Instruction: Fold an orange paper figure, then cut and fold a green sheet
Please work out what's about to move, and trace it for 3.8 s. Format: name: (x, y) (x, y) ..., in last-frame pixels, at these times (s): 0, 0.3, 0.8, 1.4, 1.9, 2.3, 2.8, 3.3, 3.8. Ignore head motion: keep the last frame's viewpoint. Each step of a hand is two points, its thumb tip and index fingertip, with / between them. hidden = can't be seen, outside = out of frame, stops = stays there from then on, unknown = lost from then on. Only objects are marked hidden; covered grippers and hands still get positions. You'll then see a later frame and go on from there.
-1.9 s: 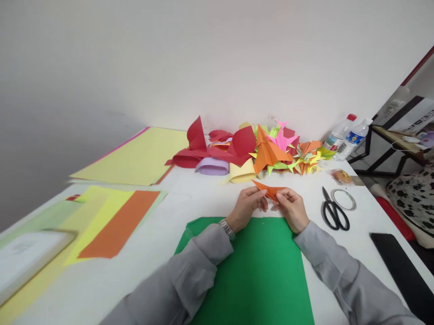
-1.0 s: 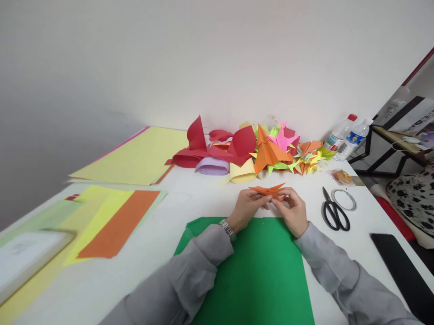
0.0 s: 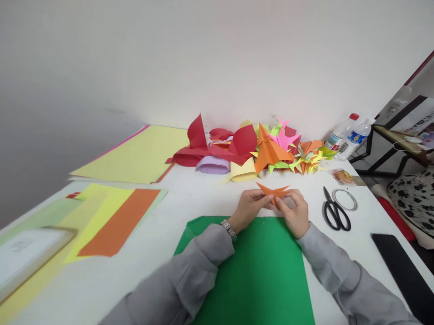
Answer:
orange origami figure: (273, 193) (272, 195) (272, 197) (272, 207) (269, 204) stops
left hand: (277, 196)/(275, 200) (276, 193)/(272, 202) (268, 185)/(270, 197) (268, 204)/(271, 197) (262, 205)/(271, 204) (262, 206)/(264, 211) (266, 209)/(264, 213) (265, 208)/(262, 213) (260, 211)/(255, 215)
right hand: (277, 197)/(279, 201) (274, 198)/(276, 200) (273, 199)/(277, 199) (273, 209)/(277, 212) (273, 207)/(272, 207) (273, 207)/(272, 208) (272, 207)/(273, 210) (270, 208)/(273, 212) (271, 210)/(270, 213)

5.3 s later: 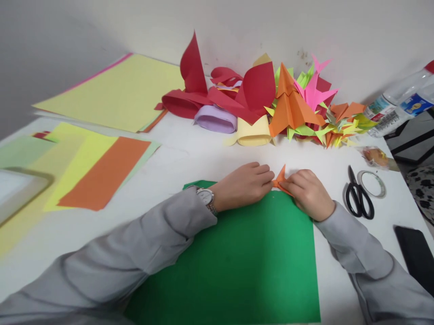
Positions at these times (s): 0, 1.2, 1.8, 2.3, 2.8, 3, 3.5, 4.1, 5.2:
left hand: (271, 187)/(267, 188) (281, 188)/(274, 189) (279, 184)/(273, 187) (272, 185)/(265, 187) (271, 186)/(268, 187) (269, 184)/(269, 187) (269, 181)/(267, 186) (272, 178)/(268, 184) (272, 184)/(265, 188)

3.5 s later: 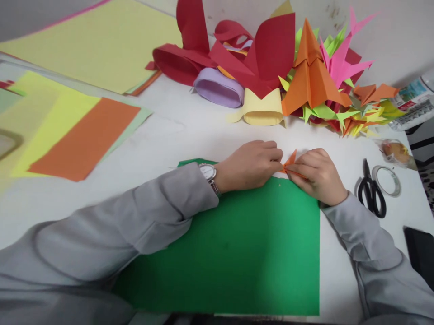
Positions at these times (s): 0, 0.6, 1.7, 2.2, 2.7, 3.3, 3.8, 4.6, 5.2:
left hand: (277, 168)/(273, 172) (280, 164)/(274, 170) (280, 171)/(271, 174) (276, 169)/(266, 171) (274, 165)/(263, 168) (270, 165)/(261, 168) (265, 158)/(259, 159) (286, 206)/(280, 175) (285, 205)/(286, 177)
right hand: (289, 171)/(285, 172) (289, 167)/(291, 172) (291, 171)/(293, 177) (292, 172)/(296, 180) (295, 171)/(295, 178) (292, 172)/(296, 179) (293, 171)/(297, 182) (293, 173)/(295, 180) (295, 172)/(294, 179)

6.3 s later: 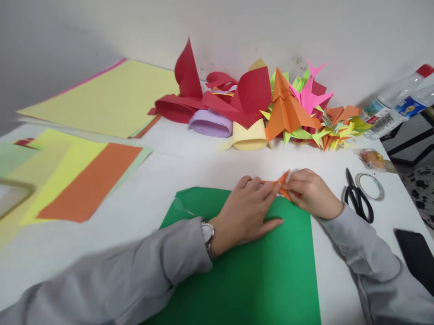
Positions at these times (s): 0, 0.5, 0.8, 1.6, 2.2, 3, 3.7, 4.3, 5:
left hand: (282, 222)/(278, 187) (284, 220)/(284, 188) (283, 220)/(285, 190) (283, 220)/(285, 190) (283, 219)/(284, 191) (282, 219)/(279, 190) (283, 220)/(278, 189) (282, 219)/(273, 195) (282, 219)/(278, 190)
right hand: (286, 188)/(282, 192) (289, 189)/(288, 195) (292, 189)/(287, 184) (288, 189)/(288, 167) (292, 186)/(288, 169) (290, 182)/(289, 168) (292, 194)/(285, 187) (293, 193)/(285, 189) (291, 196)/(282, 195)

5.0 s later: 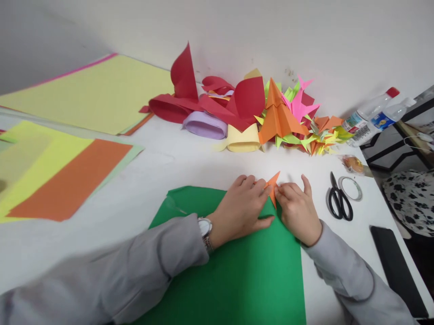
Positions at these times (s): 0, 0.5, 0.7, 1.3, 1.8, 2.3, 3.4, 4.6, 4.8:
orange origami figure: (272, 187) (272, 188) (273, 186) (272, 187) (272, 188) (271, 188) (273, 189) (285, 197) (288, 203)
left hand: (272, 218)/(269, 190) (272, 215)/(272, 191) (274, 216)/(271, 193) (269, 210)/(266, 195) (257, 199)/(257, 191) (247, 187)/(248, 187) (258, 201)/(263, 196) (287, 211)/(274, 192) (290, 219)/(282, 200)
right hand: (280, 197)/(272, 196) (281, 196)/(272, 192) (276, 196)/(272, 191) (276, 198)/(272, 196) (279, 198)/(272, 194) (279, 198)/(271, 195) (280, 200)/(271, 195) (310, 182)/(296, 186) (295, 210)/(292, 208)

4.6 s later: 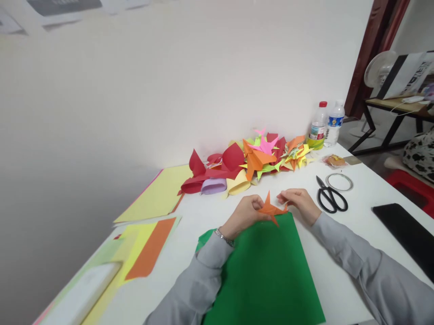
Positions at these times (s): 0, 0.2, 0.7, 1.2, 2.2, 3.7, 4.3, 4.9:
orange origami figure: (270, 209) (272, 213) (271, 202) (271, 208) (274, 210) (276, 216) stops
left hand: (274, 219)/(261, 209) (277, 224)/(268, 212) (272, 202)/(273, 201) (274, 210)/(278, 209) (275, 209)/(276, 214) (266, 198)/(264, 205) (256, 188)/(262, 200) (266, 195)/(268, 207)
right hand: (280, 190)/(278, 198) (275, 215)/(280, 216) (273, 203)/(279, 208) (269, 211)/(283, 221) (270, 216)/(279, 226) stops

